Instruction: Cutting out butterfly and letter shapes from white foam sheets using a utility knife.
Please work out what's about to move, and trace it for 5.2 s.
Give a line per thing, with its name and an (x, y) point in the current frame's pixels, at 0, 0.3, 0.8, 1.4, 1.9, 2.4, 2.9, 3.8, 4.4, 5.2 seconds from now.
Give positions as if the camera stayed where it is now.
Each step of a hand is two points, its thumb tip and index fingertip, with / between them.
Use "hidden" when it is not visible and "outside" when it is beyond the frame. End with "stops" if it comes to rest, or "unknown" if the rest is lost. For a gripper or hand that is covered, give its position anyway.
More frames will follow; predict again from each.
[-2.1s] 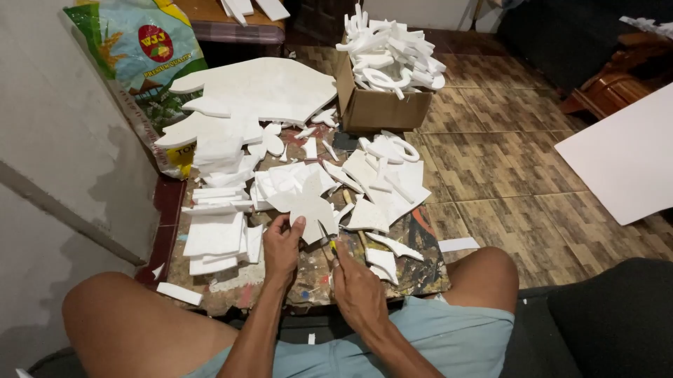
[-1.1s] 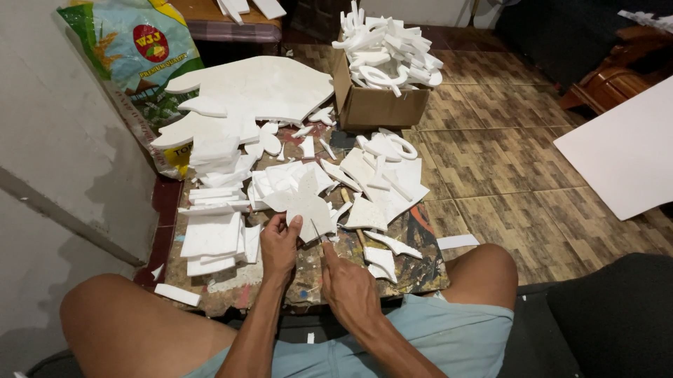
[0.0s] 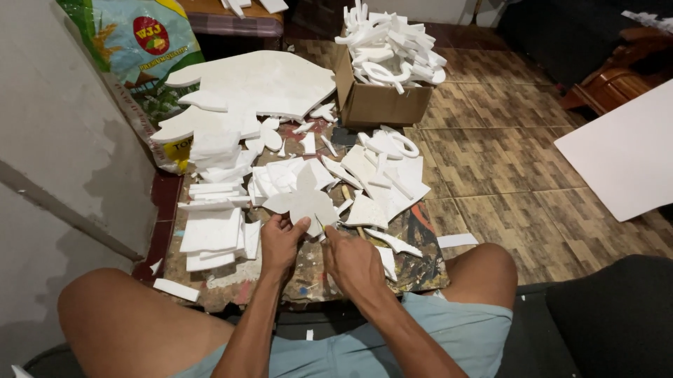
white foam butterfly: (305, 203) (304, 203) (300, 202) (298, 200) (296, 198) (296, 200) (301, 196) (282, 177) (331, 196) (332, 198)
yellow utility knife: (326, 233) (328, 237) (324, 239) (319, 247) (319, 251) (320, 252) (323, 249) (358, 223) (358, 216) (358, 216)
left hand: (311, 219)/(300, 212) (311, 219)/(298, 218) (305, 218)/(298, 222) (303, 216)/(293, 225) (300, 213)/(288, 228) (302, 216)/(295, 220) (306, 213)/(298, 206) (287, 197)/(283, 196) (305, 210)/(304, 202) (314, 232)/(314, 229)
right hand: (326, 249)/(323, 235) (328, 258)/(327, 245) (329, 250)/(328, 238) (327, 259)/(323, 252) (325, 265)/(320, 249) (322, 269)/(322, 245) (325, 269)/(328, 246) (328, 231)/(341, 229) (342, 220)/(345, 223) (341, 222)/(349, 227)

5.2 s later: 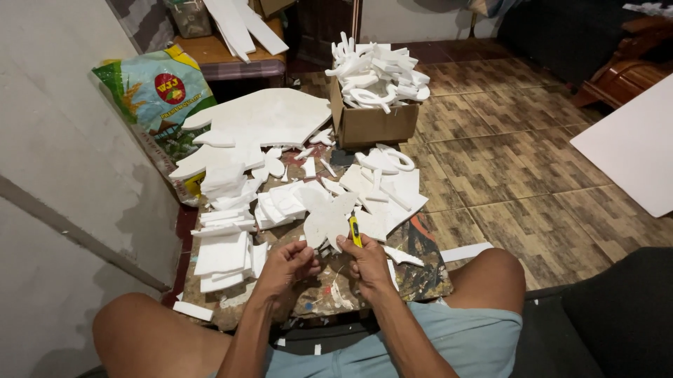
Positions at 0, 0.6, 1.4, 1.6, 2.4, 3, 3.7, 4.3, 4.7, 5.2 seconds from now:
white foam butterfly: (328, 216) (329, 215) (338, 213) (338, 214) (317, 215) (324, 220) (317, 220) (312, 221) (309, 219) (301, 212)
yellow utility knife: (354, 231) (351, 235) (367, 229) (365, 230) (365, 228) (360, 235) (357, 236) (357, 236) (365, 235) (329, 254)
left hand: (313, 249)/(313, 247) (308, 247)/(305, 238) (289, 245)/(293, 244) (291, 248)/(298, 257) (309, 247)/(312, 250) (294, 240)/(306, 238) (297, 238)/(297, 233) stops
right hand: (338, 238)/(347, 242) (334, 243)/(360, 241) (347, 234)/(353, 234) (348, 238)/(353, 238) (353, 233)/(347, 236) (343, 247)/(346, 242) (337, 253)/(341, 245) (336, 247)/(342, 240) (345, 245)/(349, 241) (330, 268)/(331, 269)

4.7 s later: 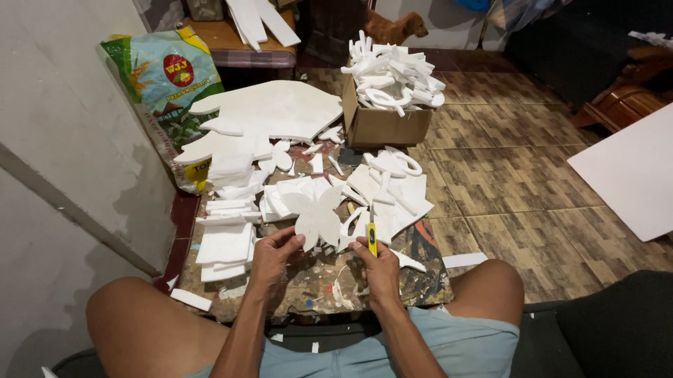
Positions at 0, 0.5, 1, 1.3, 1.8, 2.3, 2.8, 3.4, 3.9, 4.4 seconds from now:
white foam butterfly: (316, 216) (307, 208) (310, 208) (310, 208) (312, 209) (311, 207) (310, 204) (311, 203) (317, 207) (344, 212)
yellow utility knife: (371, 236) (334, 253) (327, 251) (324, 252) (323, 253) (321, 250) (318, 252) (318, 251) (363, 234) (368, 233)
left hand: (301, 234)/(297, 228) (301, 232)/(298, 228) (303, 234)/(300, 226) (303, 232)/(300, 226) (304, 233)/(299, 224) (302, 232)/(298, 223) (303, 231)/(295, 221) (302, 229)/(296, 222) (300, 225)/(293, 214) (317, 246)/(311, 232)
right hand: (351, 245)/(355, 241) (335, 267)/(334, 269) (330, 270)/(333, 253) (328, 269)/(326, 263) (326, 269)/(324, 282) (322, 267)/(320, 280) (318, 271)/(322, 272) (320, 266)/(321, 266) (361, 246)/(353, 246) (347, 239)/(354, 238)

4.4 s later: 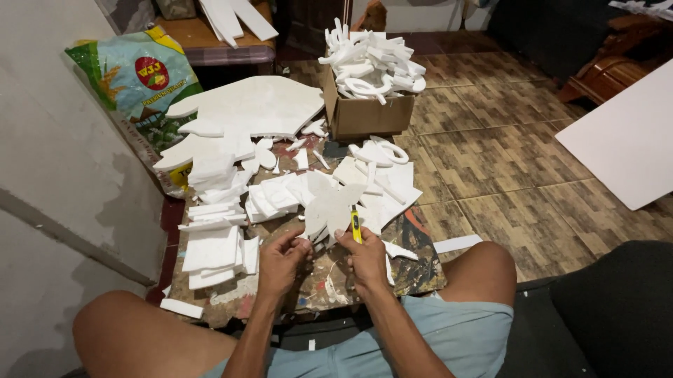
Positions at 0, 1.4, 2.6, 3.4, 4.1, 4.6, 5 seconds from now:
white foam butterfly: (330, 206) (317, 208) (320, 205) (318, 251) (302, 249) stops
yellow utility knife: (355, 226) (353, 228) (357, 226) (359, 221) (343, 216) (322, 227) (320, 229)
right hand: (335, 233)/(342, 232) (335, 237)/(342, 233) (337, 236)/(344, 231) (336, 226)/(346, 220) (343, 232)/(336, 232) (328, 247)/(326, 232) (329, 252)/(326, 238)

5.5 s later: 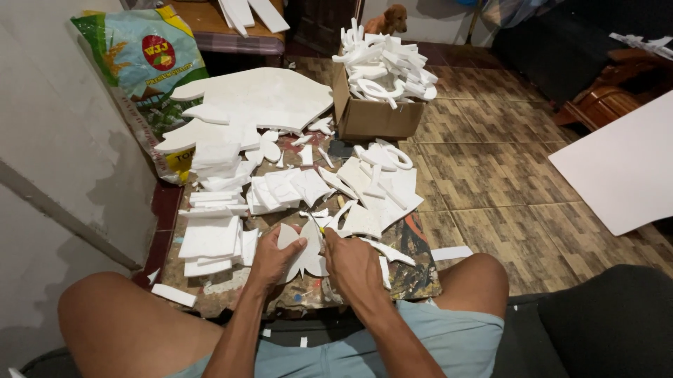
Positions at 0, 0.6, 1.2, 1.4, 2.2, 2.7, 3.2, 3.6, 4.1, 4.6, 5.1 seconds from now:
yellow utility knife: (322, 230) (326, 235) (328, 233) (329, 234) (325, 231) (326, 235) (326, 234) (327, 236) (329, 240) stops
left hand: (308, 240)/(302, 231) (306, 238)/(297, 230) (304, 238)/(297, 231) (296, 240)/(289, 233) (302, 239)/(294, 231) (303, 239)/(296, 231) stops
right hand: (329, 253)/(327, 238) (341, 261)/(337, 250) (343, 258)/(336, 245) (340, 257)/(334, 245) (337, 254)/(333, 244) (347, 252)/(339, 240) (343, 255)/(334, 241) (349, 258)/(336, 240) (349, 261)/(336, 245) (348, 264)/(338, 251) (343, 268)/(340, 263)

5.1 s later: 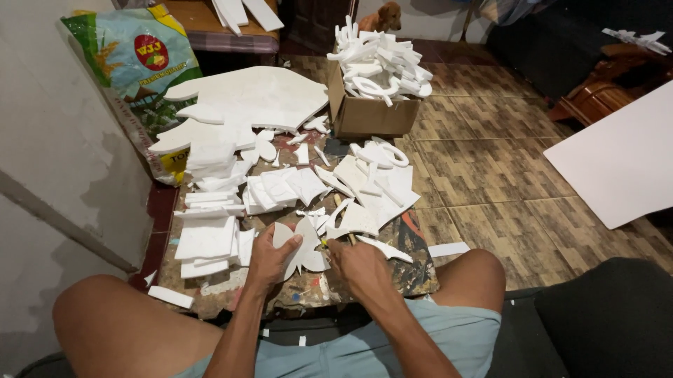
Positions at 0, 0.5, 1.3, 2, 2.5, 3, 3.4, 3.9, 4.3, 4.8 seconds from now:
white foam butterfly: (300, 248) (299, 247) (298, 246) (298, 247) (298, 246) (310, 203) (328, 219) (319, 218) (334, 211) (330, 213)
yellow utility knife: (325, 243) (323, 247) (322, 252) (323, 254) (331, 247) (374, 226) (368, 219) (349, 234) (362, 232) (358, 233)
left hand: (304, 240)/(297, 232) (299, 235)/(295, 232) (300, 235)/(295, 232) (300, 235)/(295, 234) (303, 237)/(294, 228) (300, 222)/(290, 218) (324, 251)/(317, 229) (307, 240)/(309, 241) (302, 245)/(301, 236) (305, 240)/(304, 229)
right hand: (339, 267)/(337, 262) (335, 256)/(331, 270) (326, 260)/(327, 270) (328, 260)/(326, 268) (335, 256)/(332, 258) (347, 232)/(355, 240) (346, 225)/(353, 220) (331, 244)/(334, 244) (345, 239)/(345, 240) (340, 239)/(340, 240)

